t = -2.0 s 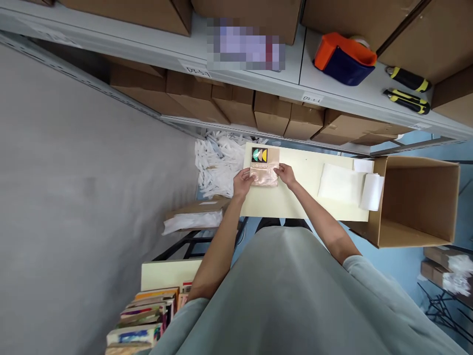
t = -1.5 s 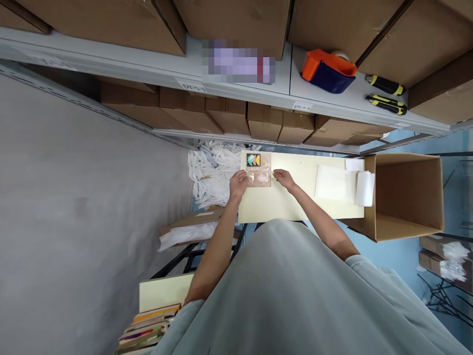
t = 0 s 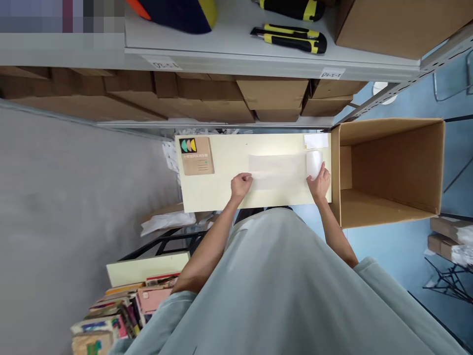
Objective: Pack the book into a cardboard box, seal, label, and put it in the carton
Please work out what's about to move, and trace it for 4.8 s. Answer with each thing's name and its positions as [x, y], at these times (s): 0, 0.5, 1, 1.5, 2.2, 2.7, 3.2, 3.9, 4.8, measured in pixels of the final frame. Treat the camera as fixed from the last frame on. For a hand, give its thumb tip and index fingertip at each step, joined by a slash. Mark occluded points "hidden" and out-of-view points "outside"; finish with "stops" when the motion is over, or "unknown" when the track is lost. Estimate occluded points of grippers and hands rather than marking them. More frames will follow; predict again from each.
tan book with colorful cover design: [197, 156] [197, 156] [197, 156] [198, 157] [176, 152] [229, 184] [235, 181] [232, 183] [258, 180]
white roll of wrapping foam: [315, 165] [293, 176] [320, 171] [324, 175] stops
left hand: [247, 179]/[250, 176] [212, 183]/[213, 183] [214, 184]/[217, 182] [190, 173]/[183, 169] [160, 163]/[154, 168] [216, 193]/[219, 191] [220, 189]/[222, 186] [215, 189]/[215, 190] [272, 182]/[275, 186]
right hand: [311, 177]/[323, 162] [295, 182]/[304, 171] [318, 183]/[327, 172] [217, 181]/[214, 174] [189, 171]/[195, 162] [234, 191]/[237, 188] [242, 189]/[245, 186] [224, 200]/[229, 189] [273, 188]/[271, 188]

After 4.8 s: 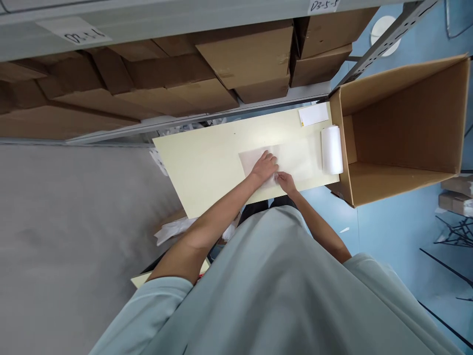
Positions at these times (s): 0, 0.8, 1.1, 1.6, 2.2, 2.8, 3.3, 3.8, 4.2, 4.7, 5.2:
black and yellow utility knife: outside outside outside [258, 18] [284, 157] [277, 155] [277, 155] [283, 176] [290, 201] [296, 148] outside
left hand: [272, 169]/[277, 172] [270, 155]/[276, 152] [238, 31]/[254, 19] [247, 118]/[254, 112] [271, 165]/[272, 153] [271, 161]/[273, 150] [272, 161]/[274, 149] [274, 163]/[274, 150] [276, 166]/[274, 153] [266, 133]/[274, 132] [248, 4]/outside
right hand: [275, 175]/[273, 176] [281, 153]/[277, 149] outside [272, 47]/[266, 11] [280, 161]/[285, 154] [277, 161]/[277, 149] [279, 163]/[276, 149] [287, 187]/[282, 172] [293, 211]/[289, 197] [294, 156]/[298, 143] outside

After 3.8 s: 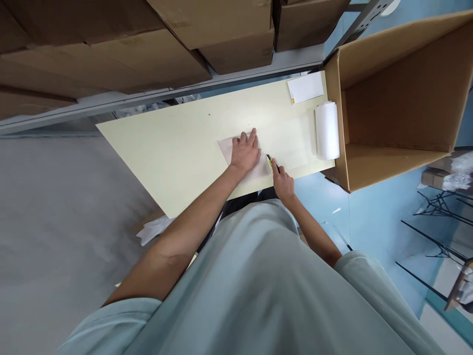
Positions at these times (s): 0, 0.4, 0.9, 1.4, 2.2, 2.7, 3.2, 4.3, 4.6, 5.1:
tan book with colorful cover design: [242, 158] [242, 158] [242, 158] [242, 158] [244, 157] [247, 156] [191, 167] [199, 168] [211, 174] [214, 173]
black and yellow utility knife: [273, 165] [283, 191] [287, 131] hidden hidden hidden hidden hidden hidden hidden
left hand: [262, 150]/[261, 135] [265, 154]/[261, 137] [248, 112]/[258, 110] unknown
right hand: [278, 176]/[272, 160] [287, 202]/[281, 187] [286, 142]/[290, 125] unknown

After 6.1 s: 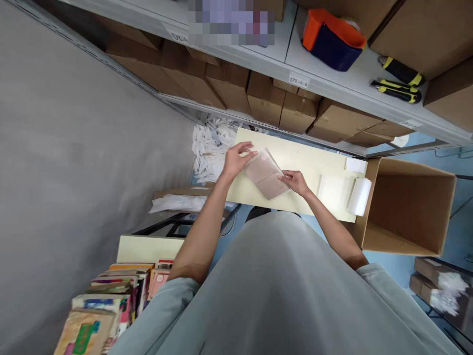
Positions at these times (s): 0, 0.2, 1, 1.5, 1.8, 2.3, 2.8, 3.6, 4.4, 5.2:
tan book with colorful cover design: [267, 174] [260, 158] [250, 153] stops
small cardboard box with one white label: hidden hidden hidden hidden outside outside outside outside outside [295, 212]
left hand: [256, 155]/[252, 148] [241, 162]/[240, 162] [239, 163]/[237, 159] [204, 229]/[202, 218] [167, 341]/[158, 330] outside outside outside outside [276, 250]/[259, 224]
right hand: [277, 176]/[276, 176] [269, 164]/[269, 164] [258, 157]/[261, 158] [238, 197]/[239, 191] [189, 289]/[191, 276] outside outside outside outside [359, 212]/[351, 194]

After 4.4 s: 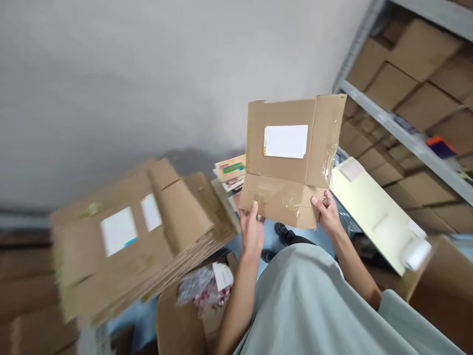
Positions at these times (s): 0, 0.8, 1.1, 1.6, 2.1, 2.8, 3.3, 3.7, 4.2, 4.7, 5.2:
small cardboard box with one white label: [290, 160] [391, 193] [401, 193] [406, 185] [398, 189] [406, 188] [399, 187] [403, 184] [398, 186] [399, 186] [404, 184]
left hand: [254, 200]/[248, 195] [391, 178]/[372, 176] [400, 176]/[382, 175] [397, 170]/[386, 172] unknown
right hand: [312, 198]/[312, 187] [432, 213]/[426, 205] [429, 216]/[424, 216] [425, 211]/[420, 209] [409, 211]/[406, 213] [426, 204]/[420, 206] [398, 200]/[399, 196] [405, 200]/[419, 195] [409, 198]/[404, 201] [408, 199]/[403, 202] [411, 197]/[405, 199]

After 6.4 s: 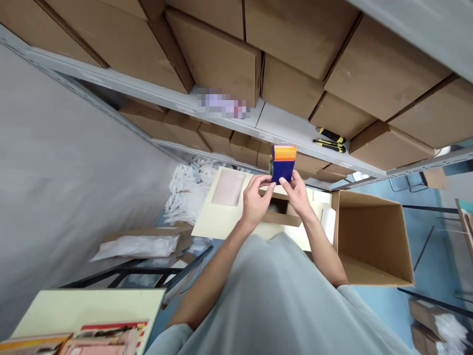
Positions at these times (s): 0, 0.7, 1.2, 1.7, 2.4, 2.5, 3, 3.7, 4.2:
orange and blue tape dispenser: [283, 164] [279, 214] [279, 224] [300, 209] [288, 208] [288, 208] [286, 209] [288, 211] [328, 219]
left hand: [273, 182]/[272, 178] [267, 207]/[267, 199] [263, 210]/[263, 212] [246, 204]/[246, 209] [246, 199]/[244, 203] [246, 200]/[244, 204] [247, 202]/[245, 206] [258, 202]/[256, 201] [256, 201]/[254, 200]
right hand: [281, 175]/[279, 169] [278, 231]/[277, 220] [281, 240]/[285, 234] [301, 217]/[306, 216] [290, 213]/[295, 214] [289, 214]/[296, 215] [286, 216]/[295, 215] [287, 217]/[296, 219] [333, 227]/[336, 234]

